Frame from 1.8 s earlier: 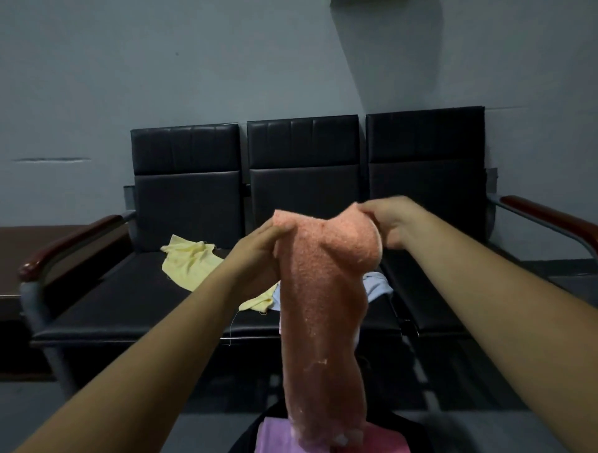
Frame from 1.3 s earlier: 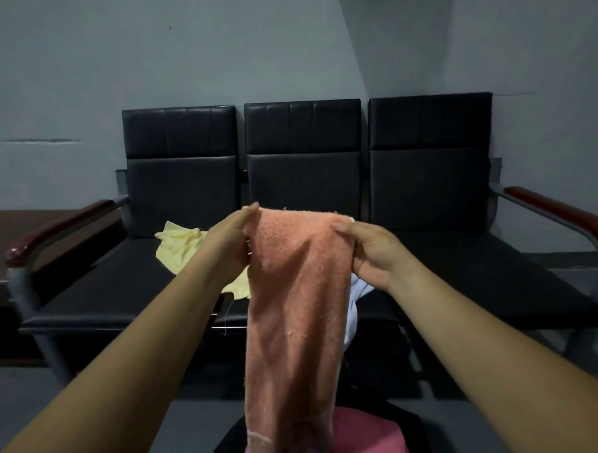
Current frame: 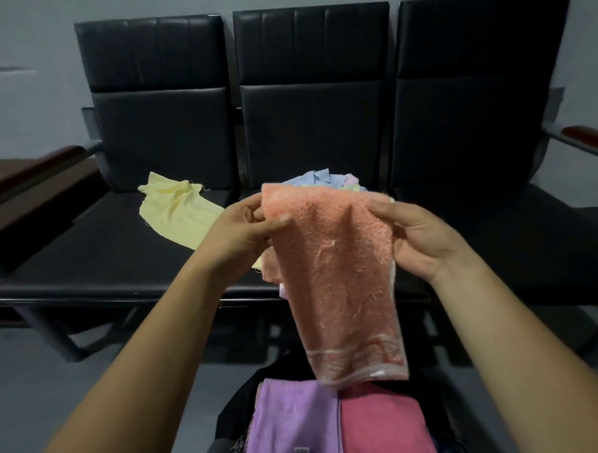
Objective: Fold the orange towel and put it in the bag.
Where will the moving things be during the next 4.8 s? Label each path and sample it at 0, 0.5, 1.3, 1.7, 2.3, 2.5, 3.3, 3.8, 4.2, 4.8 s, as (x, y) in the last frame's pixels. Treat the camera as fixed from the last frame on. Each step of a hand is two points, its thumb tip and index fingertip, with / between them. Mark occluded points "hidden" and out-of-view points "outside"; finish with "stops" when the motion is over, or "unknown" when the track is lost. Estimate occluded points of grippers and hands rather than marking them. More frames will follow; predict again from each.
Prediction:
orange leaf-patterned towel: (336, 276) (329, 266) (342, 282) (347, 284) (347, 270) (352, 294) (351, 288) (351, 294) (363, 284) (380, 378)
left hand: (290, 216)/(296, 203) (293, 221)/(293, 195) (290, 218)/(293, 213) (289, 221)/(287, 205) (304, 212)/(308, 184) (310, 220)/(311, 217) (305, 245)/(305, 248) (308, 266)/(309, 243) (321, 245)/(311, 244) (352, 328)/(348, 333)
right hand: (368, 201)/(352, 197) (386, 190)/(364, 192) (390, 205)/(378, 202) (392, 210)/(377, 205) (347, 250)/(364, 193) (369, 214)/(381, 185) (382, 235)/(385, 214) (387, 269)/(377, 245) (399, 249)/(397, 239) (413, 353)/(413, 361)

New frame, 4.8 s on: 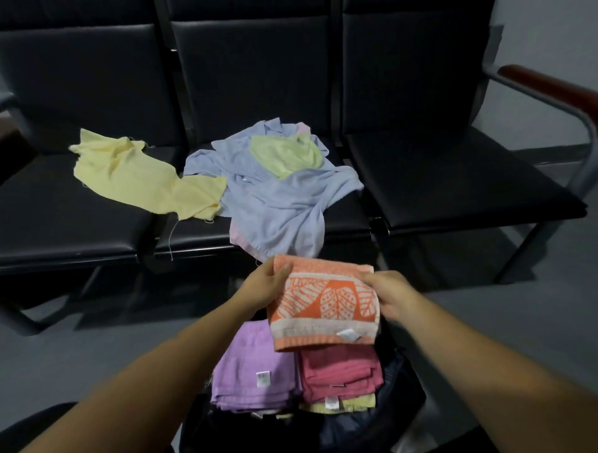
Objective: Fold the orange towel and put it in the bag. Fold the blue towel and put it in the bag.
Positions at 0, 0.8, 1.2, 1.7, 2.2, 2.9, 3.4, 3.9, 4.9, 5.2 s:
orange leaf-patterned towel: (324, 302) (348, 333) stops
light blue striped towel: (288, 205) (288, 205) (288, 205) (278, 212) (287, 147) (249, 159) (292, 183) (306, 195) (283, 221) (259, 225)
left hand: (296, 260)/(295, 267) (288, 271)/(289, 279) (228, 201)/(230, 203) (242, 211)/(239, 212) (214, 75)/(218, 80) outside outside (151, 60)/(145, 86) outside outside
right hand: (354, 279)/(354, 286) (340, 251)/(339, 257) (312, 190)/(314, 196) (297, 177)/(301, 184) (325, 72)/(328, 72) outside outside outside outside outside

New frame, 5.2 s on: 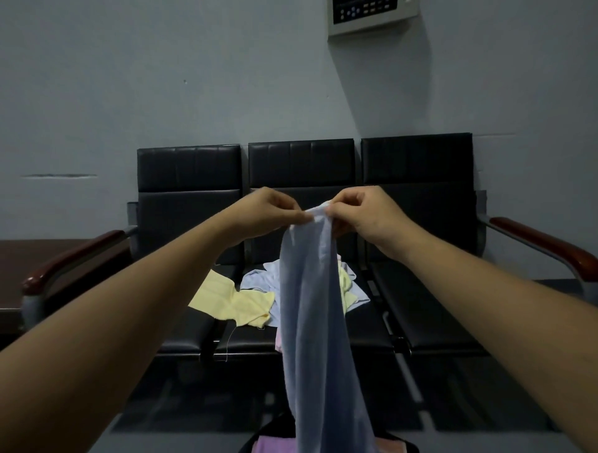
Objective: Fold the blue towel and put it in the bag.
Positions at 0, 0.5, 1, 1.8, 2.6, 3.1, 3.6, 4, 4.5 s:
light blue striped towel: (320, 332) (334, 304) (326, 316) (340, 315) (332, 342) (330, 354) (328, 353) (321, 356) (315, 344)
left hand: (311, 216)/(305, 230) (287, 180)/(283, 181) (289, 203)/(290, 211) (332, 308)/(339, 307) (317, 259)/(324, 259) (284, 264)/(302, 277) (319, 333)/(323, 332) (306, 303)/(315, 304) (312, 307)/(312, 300)
right hand: (326, 210)/(325, 218) (374, 169)/(378, 163) (359, 191)/(355, 191) (360, 209)/(356, 206) (345, 276)/(329, 302) (335, 285)/(328, 283) (341, 281)/(341, 280) (342, 285)/(336, 289) (336, 299)/(333, 293)

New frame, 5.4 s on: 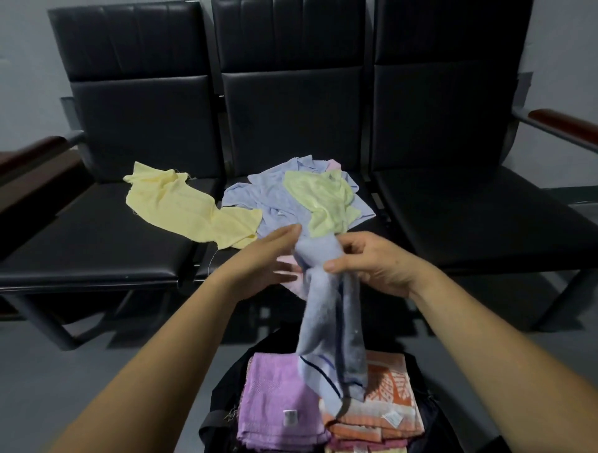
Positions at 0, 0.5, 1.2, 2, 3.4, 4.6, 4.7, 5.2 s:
light blue striped towel: (332, 318) (323, 315) (305, 321) (318, 323) (332, 307) (324, 330) (323, 329) (327, 313)
left hand: (301, 227)/(307, 232) (322, 249)/(310, 252) (321, 262)/(303, 262) (311, 270)/(305, 279) (281, 283)/(273, 292) (297, 248)/(286, 251) (292, 245)/(280, 251) (284, 265)/(261, 265)
right hand: (324, 265)/(313, 258) (332, 243)/(323, 250) (329, 250)/(316, 268) (347, 254)/(350, 243) (385, 218)/(380, 224) (314, 260)/(316, 268) (318, 257)/(324, 261) (346, 236)/(347, 237)

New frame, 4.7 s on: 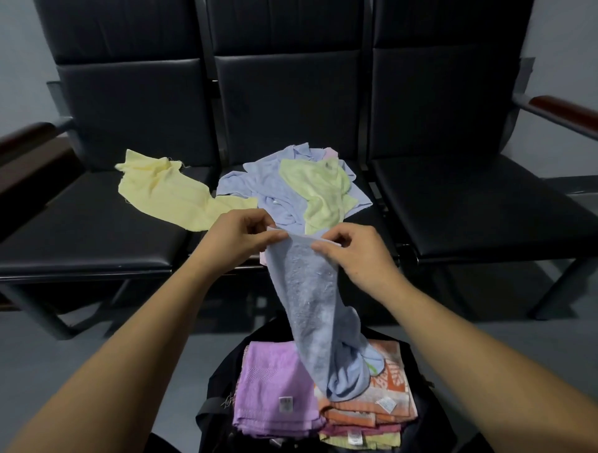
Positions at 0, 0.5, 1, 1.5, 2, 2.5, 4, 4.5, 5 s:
light blue striped towel: (318, 318) (322, 301) (321, 271) (300, 205) (313, 231) (316, 263) (298, 289) (326, 260) (323, 236)
left hand: (286, 233)/(274, 239) (278, 254)/(255, 254) (266, 159)/(262, 157) outside (309, 147)/(308, 144) (287, 99)/(309, 118) (268, 192)/(258, 210) (269, 182)/(274, 181) (254, 153)/(258, 145)
right hand: (312, 245)/(319, 249) (341, 223)/(342, 224) (351, 154)/(352, 144) outside outside (349, 101)/(332, 122) (344, 200)/(333, 191) (358, 170)/(351, 164) (359, 143)/(350, 140)

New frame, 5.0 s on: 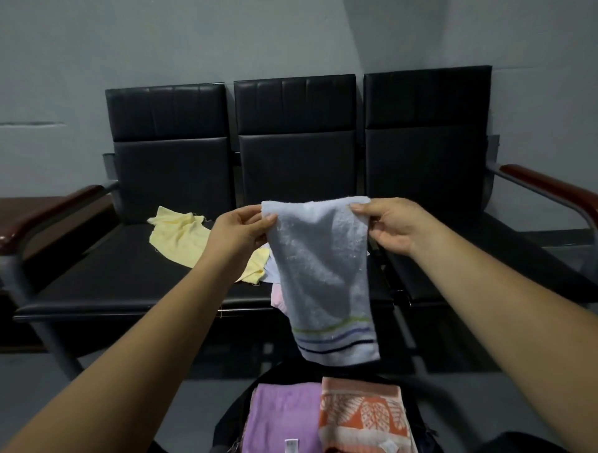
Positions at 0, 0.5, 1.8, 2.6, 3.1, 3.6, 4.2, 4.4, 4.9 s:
light blue striped towel: (323, 277) (326, 274) (321, 286) (322, 290) (321, 309) (317, 305) (302, 354) (293, 389) (285, 422)
left hand: (274, 217)/(276, 211) (272, 204)/(275, 209) (310, 262)/(313, 264) (290, 256)/(286, 257) (301, 278)/(297, 264) (295, 288)/(291, 287) (281, 342)/(282, 340) (274, 360)/(275, 357) (259, 382)/(252, 383)
right hand: (348, 210)/(343, 207) (349, 194)/(341, 198) (327, 213)/(341, 192) (340, 257)/(343, 240) (343, 290)/(340, 272) (353, 290)/(350, 281) (331, 332)/(326, 337) (323, 368)/(319, 372) (321, 377)/(319, 381)

